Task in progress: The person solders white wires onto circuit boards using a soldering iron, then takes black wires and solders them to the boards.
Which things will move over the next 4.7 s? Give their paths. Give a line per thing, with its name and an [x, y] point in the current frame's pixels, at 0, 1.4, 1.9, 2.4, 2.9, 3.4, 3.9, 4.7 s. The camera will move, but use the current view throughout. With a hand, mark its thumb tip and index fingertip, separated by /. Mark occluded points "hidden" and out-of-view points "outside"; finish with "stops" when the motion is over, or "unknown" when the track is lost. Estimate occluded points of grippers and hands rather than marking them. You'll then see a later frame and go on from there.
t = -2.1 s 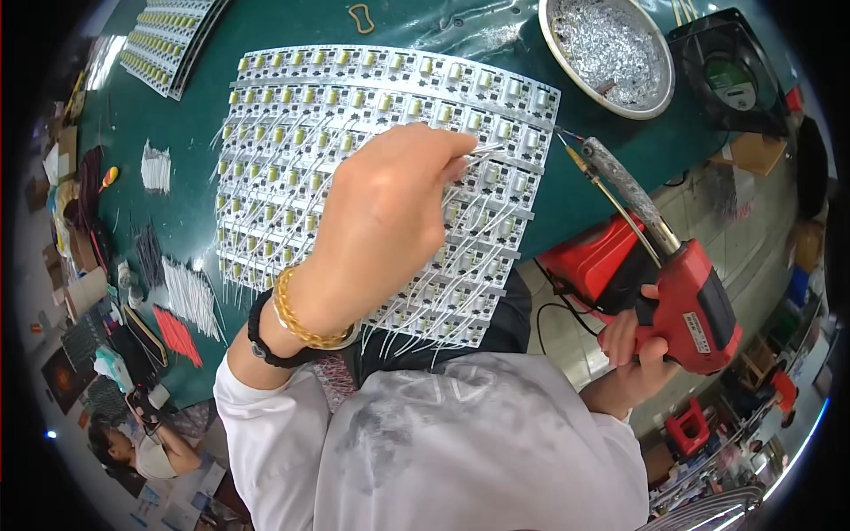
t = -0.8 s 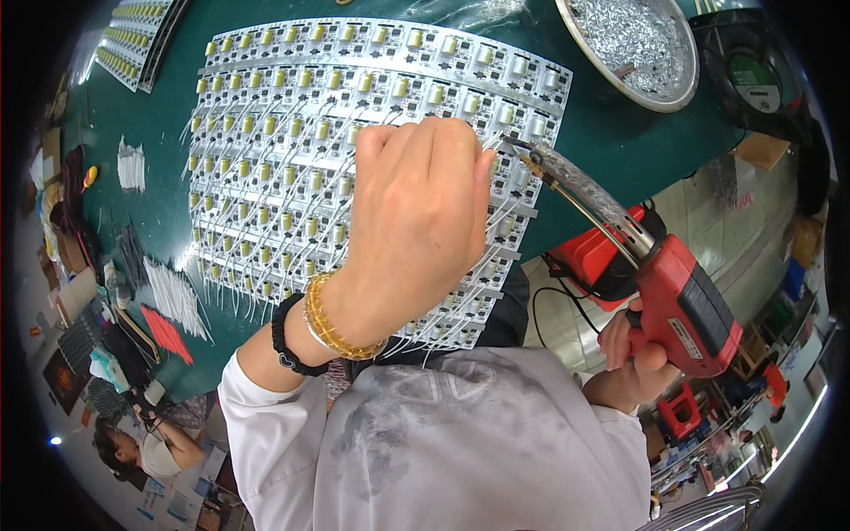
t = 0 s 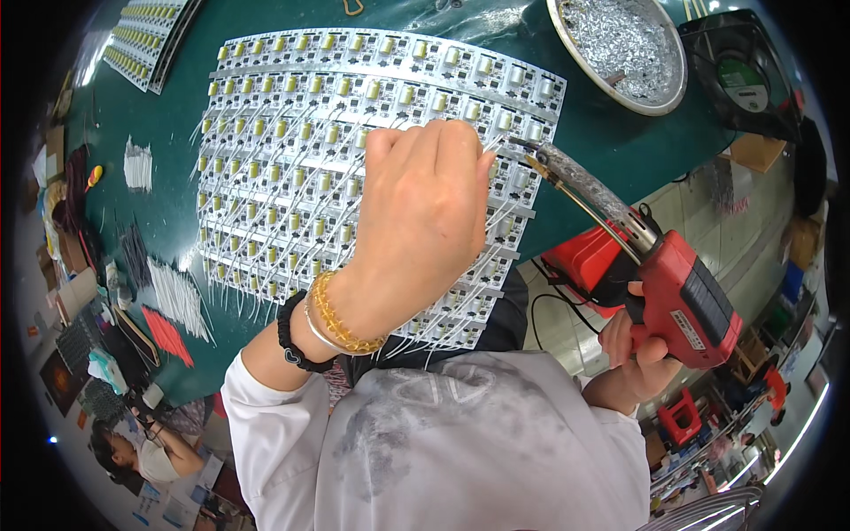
red soldering gun: [677, 275] hidden hidden [682, 293] [691, 301] [673, 295] stops
small bunch of white wires: [491, 145] [497, 177] [493, 177] [488, 178] [535, 165] [532, 150] [531, 149] [517, 161]
left hand: [483, 160]/[474, 169] [504, 171]/[494, 179] [509, 161]/[494, 177] [509, 162]/[490, 178] [517, 171]/[505, 169] [524, 160]/[508, 165] [520, 159]/[509, 169] [515, 173]/[496, 175]

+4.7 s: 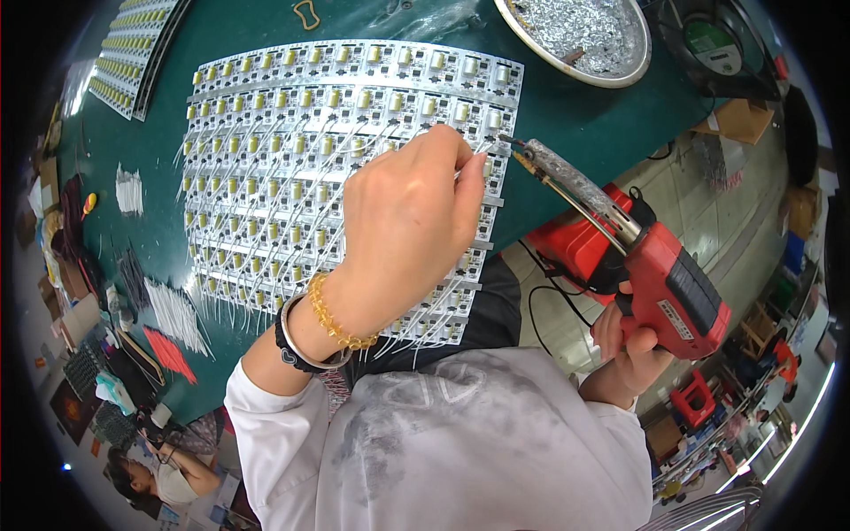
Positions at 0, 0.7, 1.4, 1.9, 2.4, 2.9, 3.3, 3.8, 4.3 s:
red soldering gun: [661, 268] [660, 267] [665, 267] [690, 269] [735, 233] outside outside outside [634, 49]
LED circuit board panel with white wires: [340, 182] [340, 182] [340, 182] [340, 182] [340, 182] [347, 171] [356, 170] [343, 178] [348, 172]
small bunch of white wires: [479, 150] [465, 171] [461, 170] [281, 131] [150, 126] [202, 81] [203, 83] [200, 88] [189, 94]
left hand: [479, 162]/[460, 166] [478, 157]/[460, 165] [479, 158]/[459, 168] [480, 156]/[461, 160] [151, 131]/[159, 138] [201, 87]/[205, 95] [204, 87]/[206, 96] [200, 93]/[207, 100] [188, 98]/[196, 105]
right hand: [652, 343]/[628, 277] [649, 340]/[633, 281] [646, 341]/[638, 272] [659, 350]/[649, 262] [646, 300]/[695, 252] [323, 41]/outside [517, 43]/[475, 35] [475, 74]/[461, 50] [616, 128]/[574, 79]

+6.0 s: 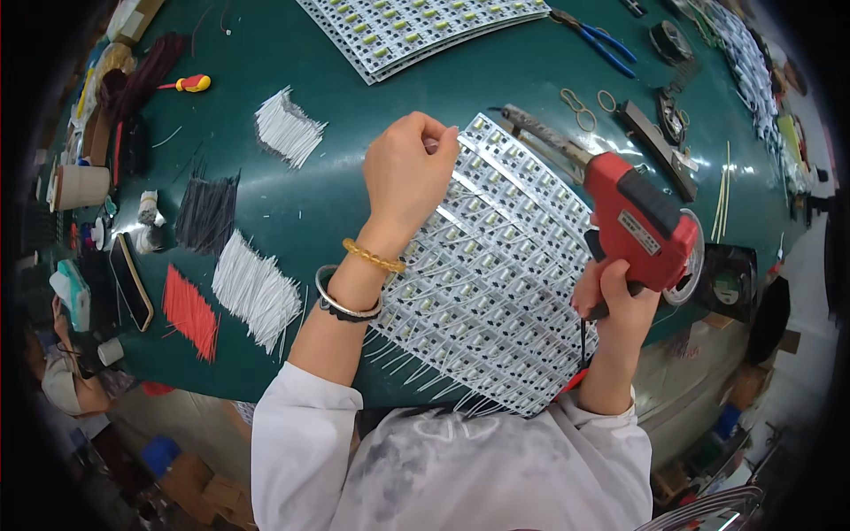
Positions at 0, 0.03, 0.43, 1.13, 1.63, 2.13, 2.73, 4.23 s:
red soldering gun: [622, 199] [618, 198] [601, 201] [598, 207] [596, 205] [640, 217] [605, 213] [638, 218]
small bunch of white wires: [436, 145] [436, 144] [439, 150] [439, 152] [437, 150] [445, 126] [439, 141] hidden
left hand: [450, 132]/[437, 139] [451, 132]/[437, 140] [455, 137]/[441, 145] [454, 138]/[440, 145] [450, 140]/[439, 149] [448, 132]/[435, 141] [457, 138]/[444, 142] [365, 124]/[354, 119]
right hand: [611, 257]/[607, 233] [607, 253]/[601, 230] [603, 247]/[580, 233] [579, 260]/[580, 230] [574, 262]/[579, 232] [623, 269]/[609, 237] [595, 259]/[586, 240] [620, 267]/[605, 237]

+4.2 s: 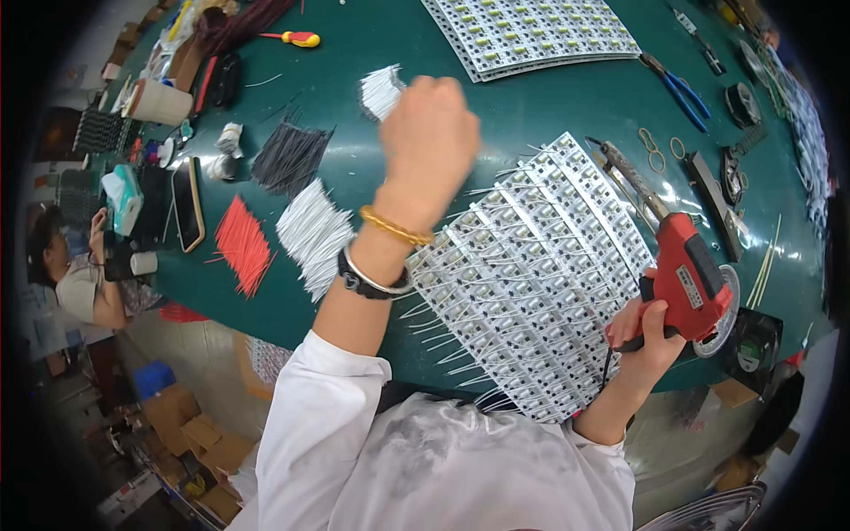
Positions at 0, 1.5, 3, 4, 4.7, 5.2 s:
red soldering gun: [684, 255] [664, 254] [668, 269] [655, 269] [669, 277] [674, 288]
small bunch of white wires: hidden [526, 166] [525, 164] [532, 164] [517, 153] [556, 175]
left hand: [457, 115]/[447, 108] [541, 164]/[527, 168] [544, 163]/[534, 162] [542, 167]/[528, 169] [540, 152]/[528, 154] [553, 176]/[545, 176]
right hand: [661, 296]/[651, 268] [651, 295]/[643, 275] [643, 316]/[649, 286] [629, 314]/[634, 294] [644, 322]/[645, 290] [637, 334]/[652, 305]

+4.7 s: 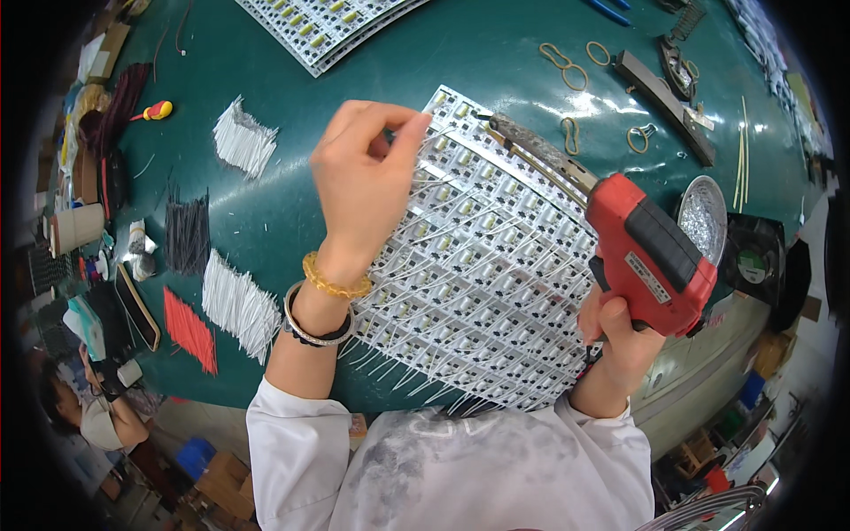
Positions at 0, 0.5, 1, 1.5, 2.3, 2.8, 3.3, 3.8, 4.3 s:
red soldering gun: [635, 227] [645, 237] [626, 230] [641, 239] [638, 238] [622, 244] [651, 253] [666, 271] [641, 247]
small bunch of white wires: [396, 135] [457, 141] [441, 157] [445, 153] [469, 140] [468, 140] [441, 153] [484, 151] [462, 163]
left hand: [423, 124]/[410, 131] [453, 144]/[445, 146] [458, 152]/[447, 162] [457, 149]/[446, 159] [463, 144]/[448, 147] [464, 144]/[447, 156] [462, 141]/[447, 142] [483, 150]/[470, 152] [480, 152]/[463, 162]
right hand: [611, 300]/[611, 244] [608, 309]/[623, 261] [614, 295]/[608, 256] [609, 312]/[617, 261] [629, 305]/[615, 259] [586, 310]/[607, 267] [628, 315]/[626, 262] [642, 334]/[641, 278] [629, 313]/[619, 270]

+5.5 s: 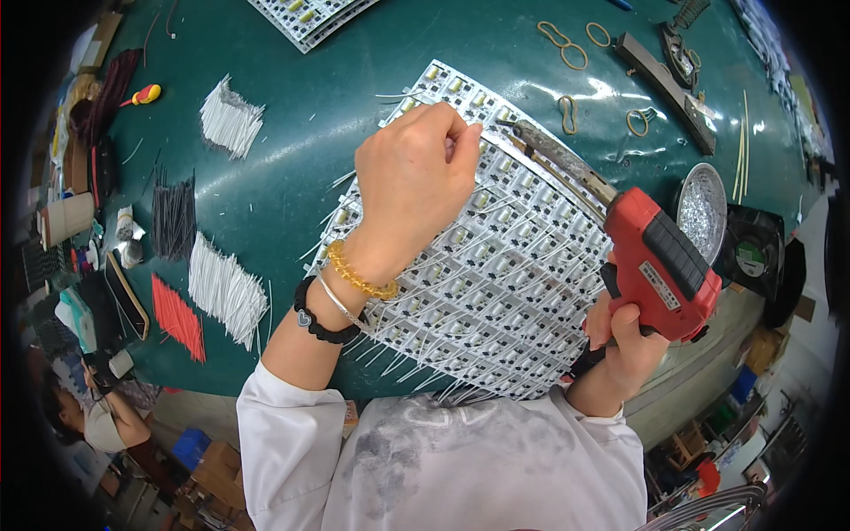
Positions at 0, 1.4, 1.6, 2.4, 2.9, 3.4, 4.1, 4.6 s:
red soldering gun: [648, 238] [657, 272] [662, 277] [677, 302] [679, 300] [678, 279] [651, 255] [659, 265]
small bunch of white wires: [456, 143] [456, 146] [440, 154] hidden hidden hidden hidden hidden
small bunch of white wires: hidden hidden hidden [248, 126] [336, 119] [462, 162] stops
left hand: [472, 131]/[455, 144] [477, 133]/[461, 145] [471, 132]/[455, 132] [248, 136]/[241, 133] [327, 135]/[315, 142] [481, 155]/[462, 163] stops
right hand: [633, 304]/[628, 251] [637, 336]/[634, 275] [642, 341]/[633, 280] [654, 350]/[646, 297] [658, 354]/[649, 295] [663, 349]/[646, 278] [636, 316]/[621, 287] [644, 325]/[634, 272]

